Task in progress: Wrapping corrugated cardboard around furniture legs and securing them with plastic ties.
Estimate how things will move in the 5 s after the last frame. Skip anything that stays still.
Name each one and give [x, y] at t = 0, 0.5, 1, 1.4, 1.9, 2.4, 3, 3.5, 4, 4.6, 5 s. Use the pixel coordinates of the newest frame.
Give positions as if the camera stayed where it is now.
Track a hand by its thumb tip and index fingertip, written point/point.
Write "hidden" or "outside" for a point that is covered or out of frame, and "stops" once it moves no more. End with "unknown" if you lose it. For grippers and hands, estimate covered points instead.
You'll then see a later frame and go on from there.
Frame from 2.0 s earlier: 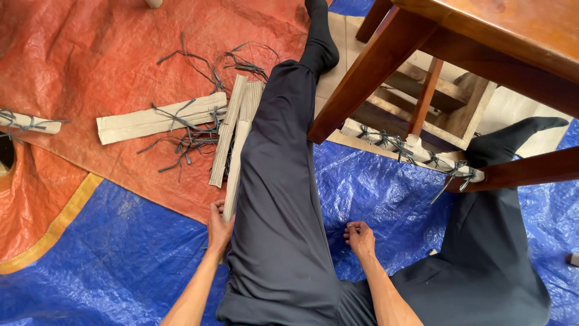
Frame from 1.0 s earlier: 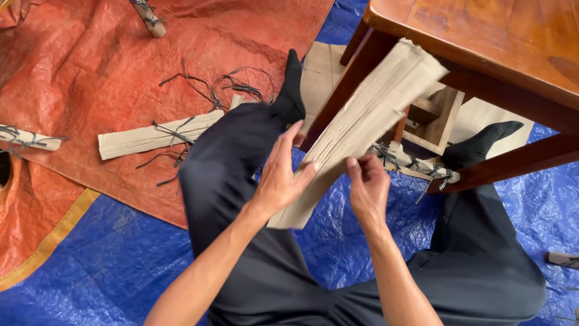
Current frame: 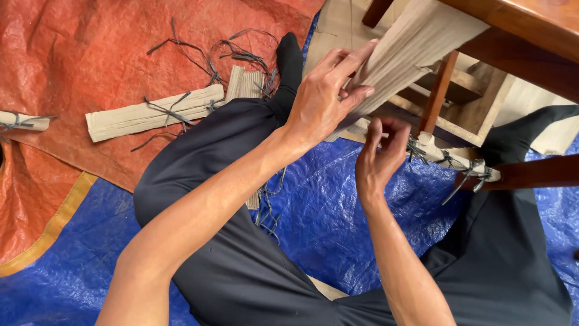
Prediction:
long corrugated cardboard wrap: [403, 62] [401, 57] [407, 53] [392, 47] [401, 42] [402, 45] [387, 66] [379, 73] [383, 63] [381, 60] [391, 67]
dark gray plastic tie: hidden hidden [322, 184] [429, 152] [396, 111] [389, 109] hidden hidden outside [315, 7] [314, 14]
left hand: [370, 90]/[374, 39] [376, 96]/[378, 37] [376, 95]/[379, 36] [373, 88]/[360, 29] [383, 76]/[361, 8] [393, 43]/[379, 0] [396, 48]/[367, 16] [387, 56]/[383, 5] [391, 45]/outside [386, 39]/[360, 6] [378, 50]/[368, 15]
right hand: [373, 118]/[378, 124] [281, 188]/[279, 176] [316, 183]/[318, 183] [468, 170]/[468, 177] [436, 49]/[428, 50] [431, 13]/[417, 14] outside/[408, 3] [415, 9]/[405, 6] [434, 49]/[427, 45] [432, 49]/[429, 58] [437, 56]/[448, 65]

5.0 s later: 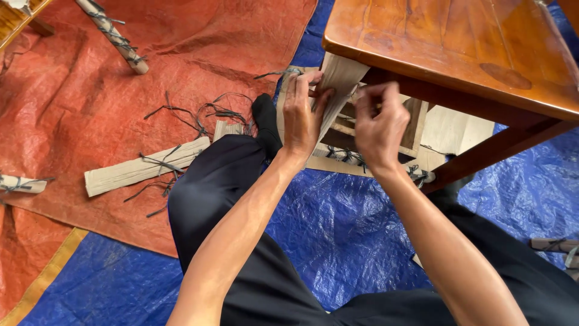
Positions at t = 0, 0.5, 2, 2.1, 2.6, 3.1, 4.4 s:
long corrugated cardboard wrap: [337, 95] [327, 87] [306, 93] stops
dark gray plastic tie: [289, 72] [292, 81] [322, 100] [326, 98] [323, 94] [323, 88] [318, 85]
left hand: [328, 91]/[320, 72] [335, 93]/[312, 72] [297, 68]/[299, 49] [287, 64]/[299, 53] [319, 79]/[313, 77] [304, 67]/[306, 74] [310, 79]/[303, 68]
right hand: [360, 91]/[367, 95] [352, 100]/[359, 96] [322, 85]/[318, 80] [321, 86]/[318, 81] [329, 93]/[327, 80] [329, 91]/[331, 85] [322, 91]/[315, 83]

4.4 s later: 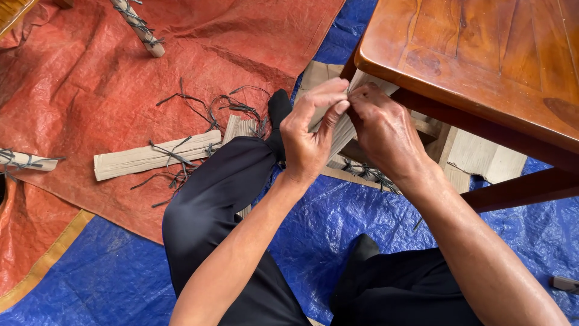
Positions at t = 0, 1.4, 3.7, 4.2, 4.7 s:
dark gray plastic tie: [349, 94] [345, 105] [364, 103] stops
dark gray plastic tie: hidden hidden hidden [201, 126] [236, 60]
left hand: [346, 103]/[340, 90] [345, 102]/[345, 90] [231, 125]/[232, 119] [225, 137]/[222, 128] [235, 80]/[235, 76]
right hand: [356, 114]/[349, 103] [360, 107]/[357, 94] unknown

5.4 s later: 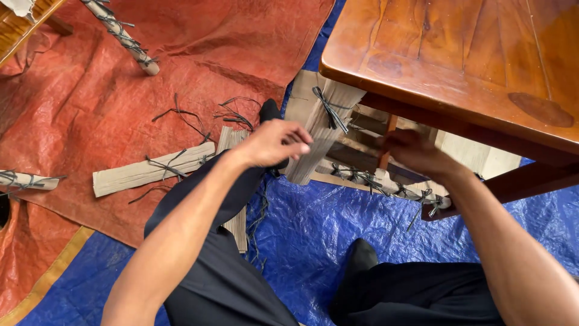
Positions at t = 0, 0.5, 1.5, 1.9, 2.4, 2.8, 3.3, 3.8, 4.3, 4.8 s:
dark gray plastic tie: [348, 136] [340, 136] [321, 135] [315, 150] [313, 134] [310, 149] [310, 144] [314, 145] [324, 126] [328, 131]
left hand: [304, 146]/[306, 142] [318, 92]/[332, 69] [305, 128]/[297, 130] [303, 134]/[296, 138] [306, 160]/[304, 160] [310, 162]/[304, 161] [301, 137]/[315, 128] [310, 130]/[310, 136] [299, 102]/[302, 106] [309, 125]/[310, 128]
right hand: [376, 144]/[373, 150] [364, 110]/[369, 102] [338, 164]/[341, 158] [327, 178]/[334, 175] [320, 154]/[321, 139] [317, 160]/[310, 139] [317, 150]/[315, 142] [319, 147]/[315, 139] [337, 150]/[330, 142] [339, 145]/[335, 132]

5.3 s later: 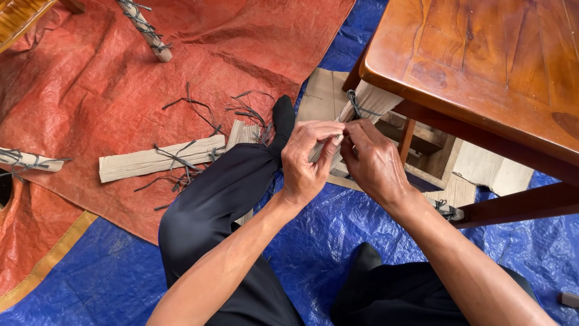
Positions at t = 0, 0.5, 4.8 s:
left hand: [339, 135]/[338, 131] [333, 132]/[342, 120] [234, 190]/[227, 182]

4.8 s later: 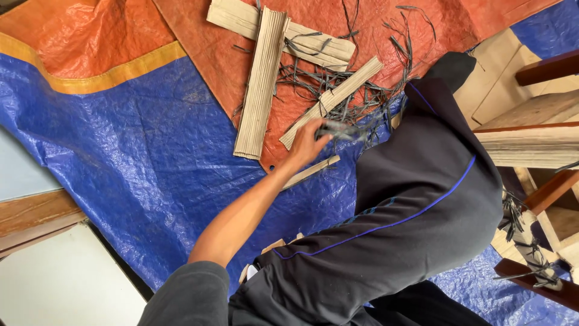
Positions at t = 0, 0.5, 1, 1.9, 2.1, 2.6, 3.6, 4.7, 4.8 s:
dark gray plastic tie: hidden [266, 189] [302, 140] outside outside outside [551, 104] [549, 160] [554, 158]
left hand: [330, 139]/[328, 127] [303, 178]/[296, 166] [321, 136]/[313, 132] outside outside outside [548, 91]/[546, 92] [538, 152]/[529, 145] [538, 154]/[528, 147]

